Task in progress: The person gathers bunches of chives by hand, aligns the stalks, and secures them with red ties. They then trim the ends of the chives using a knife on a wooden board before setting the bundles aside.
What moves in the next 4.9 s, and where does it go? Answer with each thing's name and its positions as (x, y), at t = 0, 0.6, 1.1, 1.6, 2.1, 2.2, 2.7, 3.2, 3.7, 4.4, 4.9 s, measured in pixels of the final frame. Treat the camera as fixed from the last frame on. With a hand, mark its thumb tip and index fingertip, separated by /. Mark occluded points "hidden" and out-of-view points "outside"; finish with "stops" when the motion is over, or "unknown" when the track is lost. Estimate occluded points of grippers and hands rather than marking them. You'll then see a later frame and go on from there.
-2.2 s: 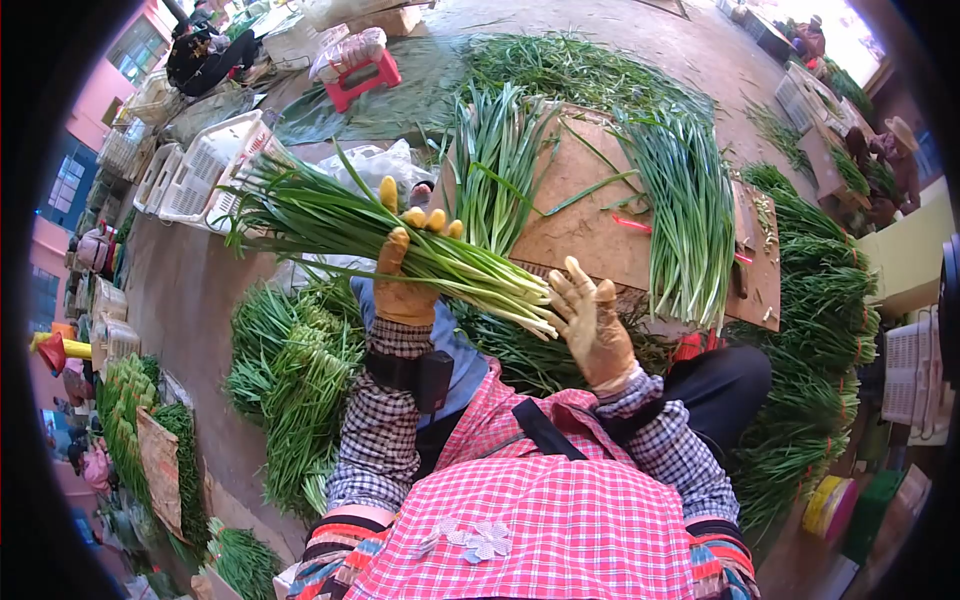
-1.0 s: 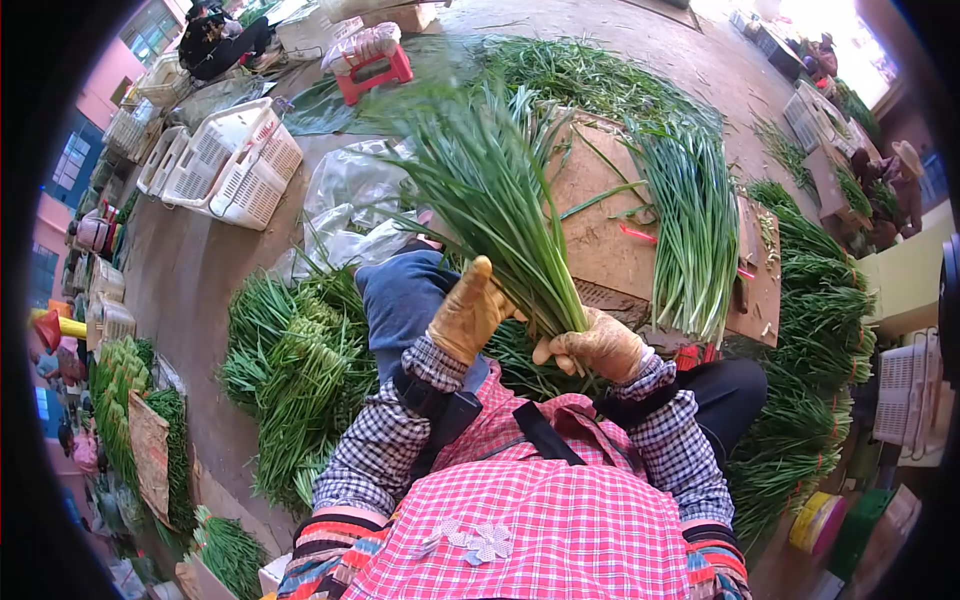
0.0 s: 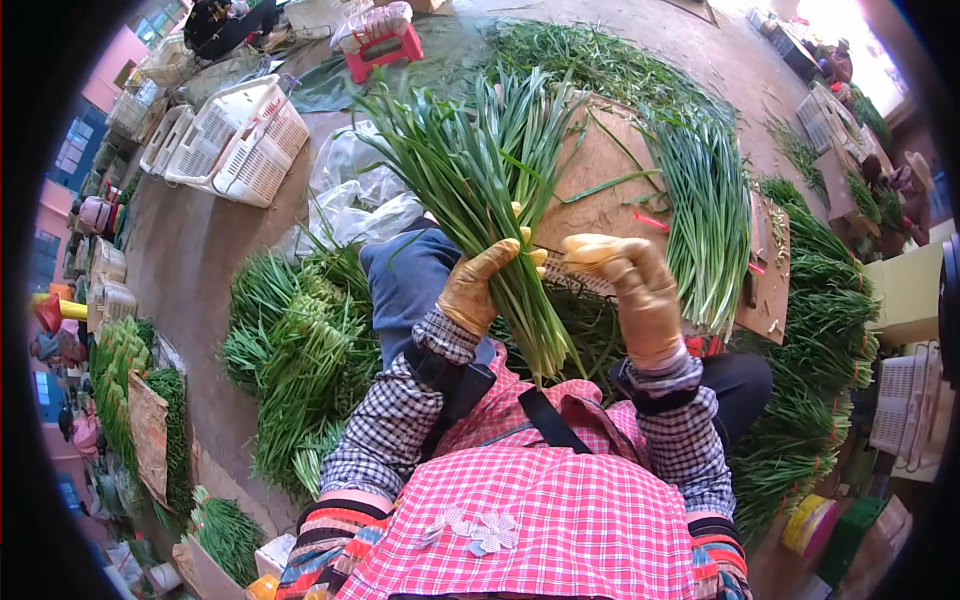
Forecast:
bunch of green chives: (474, 217) (441, 209) (397, 209) (411, 213) (383, 208) (387, 206) (392, 218) (393, 220) (404, 217) (417, 221) (405, 222)
left hand: (509, 244)/(513, 213) (484, 226)/(487, 214) (432, 209)/(423, 184) (458, 213)/(464, 208) (415, 198)/(422, 188) (420, 197)/(426, 188) (420, 200)/(430, 191) (421, 200)/(431, 190) (428, 201)/(438, 185) (440, 206)/(450, 191) (431, 208)/(436, 191)
right hand: (607, 267)/(602, 254) (558, 326)/(564, 313) (590, 348)/(599, 332) (536, 317)/(546, 296) (606, 376)/(621, 366) (578, 353)/(594, 333) (542, 302)/(550, 301) (586, 329)/(586, 340) (529, 294)/(496, 285) (537, 283)/(515, 277) (583, 334)/(578, 339)

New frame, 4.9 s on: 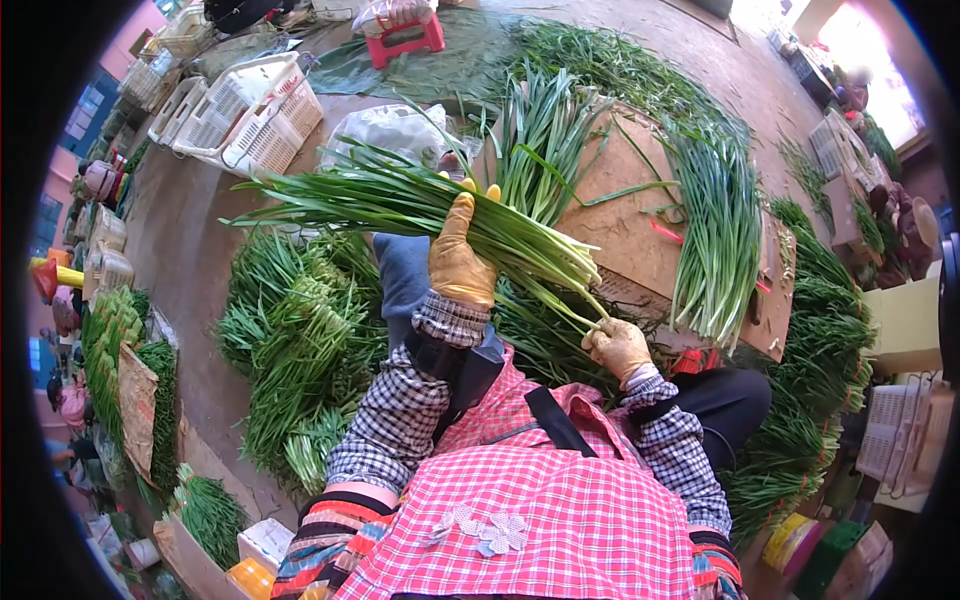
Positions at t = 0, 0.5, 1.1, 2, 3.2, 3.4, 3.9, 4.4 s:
bunch of green chives: (427, 210) (404, 200) (418, 210) (417, 217) (454, 223) (458, 210) (448, 215) (444, 220)
left hand: (460, 198)/(465, 181) (420, 182)/(410, 160) (430, 199)/(418, 172) (441, 229)/(446, 179) (476, 254)/(488, 193) (492, 259)/(507, 218) (480, 244)/(483, 188) (477, 232)/(470, 191)
right hand: (594, 337)/(588, 342) (603, 342)/(610, 315) (608, 332)/(584, 336) (784, 273)/(762, 229) (578, 264)/(580, 220) (514, 229)/(503, 180) (596, 234)/(588, 228) (541, 325)/(553, 305)

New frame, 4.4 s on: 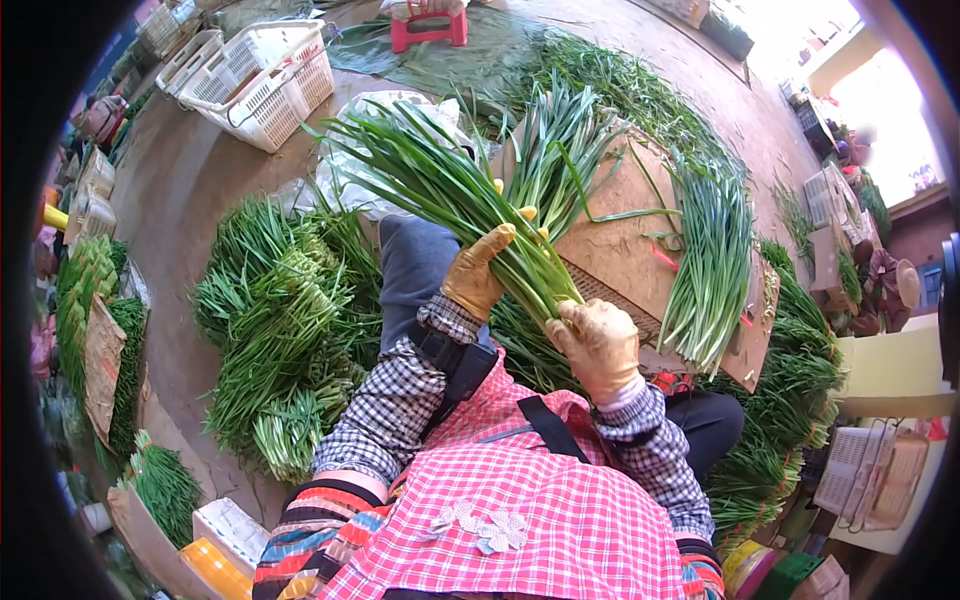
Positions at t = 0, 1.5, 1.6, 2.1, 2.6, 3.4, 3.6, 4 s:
bunch of green chives: (473, 213) (462, 207) (475, 207) (583, 223) (568, 252) (493, 182) (480, 180) (471, 180)
left hand: (506, 231)/(498, 190) (530, 241)/(518, 210) (540, 238)/(541, 222) (494, 196)/(463, 169) (560, 273)/(600, 262) (546, 220)/(535, 180) (524, 215)/(515, 177) (525, 212)/(507, 174)
right hand: (554, 330)/(567, 312) (545, 324)/(591, 250) (551, 331)/(576, 266) (614, 340)/(595, 319) (596, 362)/(575, 342) (592, 319)/(590, 322) (596, 339)/(600, 340) (569, 340)/(574, 334)

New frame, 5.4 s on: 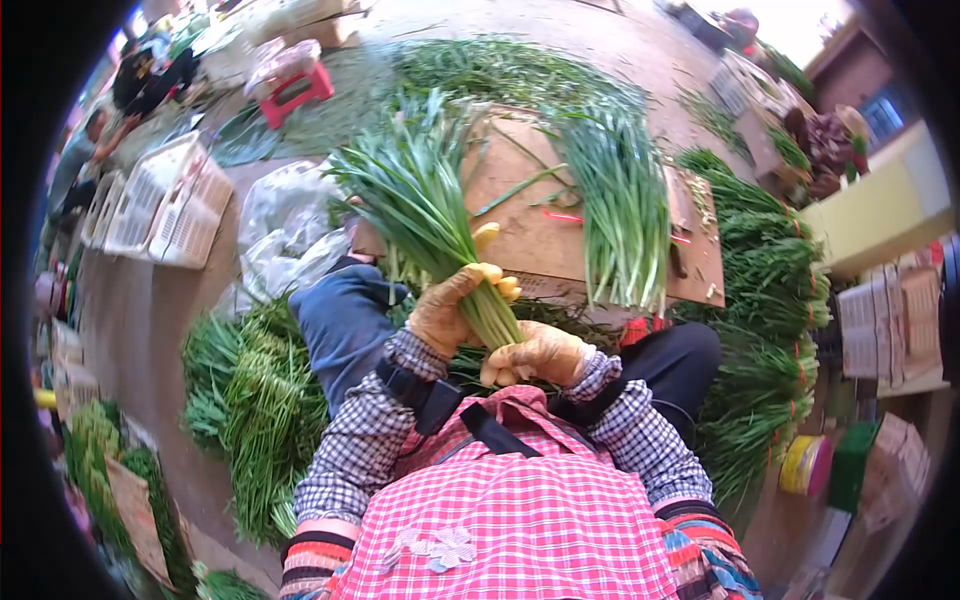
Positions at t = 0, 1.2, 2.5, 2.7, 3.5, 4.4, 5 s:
bunch of green chives: (435, 232) (616, 197) (607, 209) stops
red tie: (562, 217) (562, 217) (687, 234) (689, 232) (679, 266) stops
left hand: (471, 271)/(490, 237) (645, 220)/(622, 202) (591, 244)/(587, 246) (594, 246)/(588, 242) (576, 254)/(573, 255) stops
right hand: (495, 356)/(478, 352) (684, 256)/(681, 232) (631, 246)/(628, 232) (689, 212)/(686, 205) (690, 270)/(694, 270) (659, 229)/(664, 234) (679, 308)/(678, 304)

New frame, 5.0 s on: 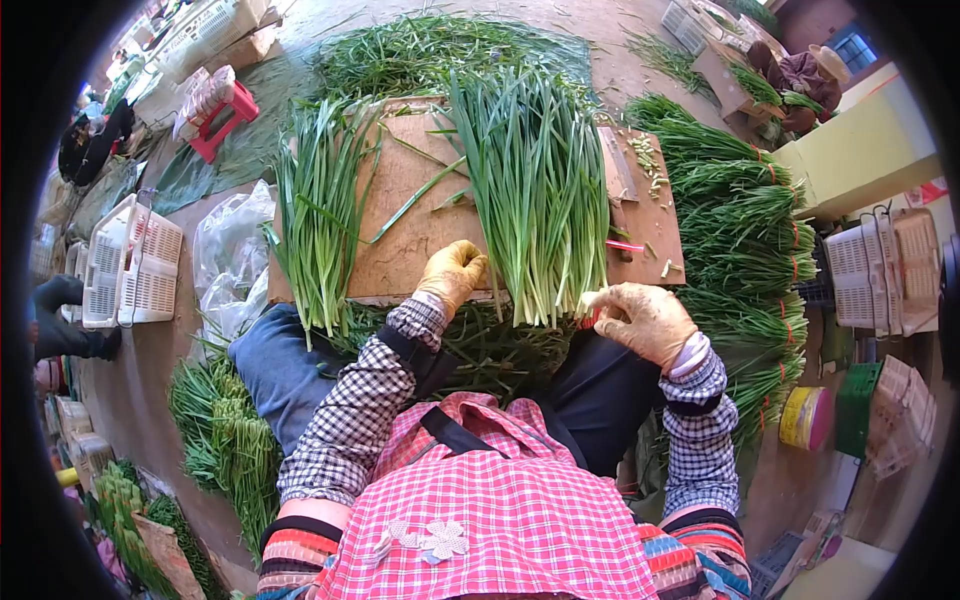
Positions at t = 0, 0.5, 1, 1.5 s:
right hand: (600, 322)/(602, 314) (588, 325)/(591, 319) (576, 280)/(583, 285) (565, 385)/(563, 368)

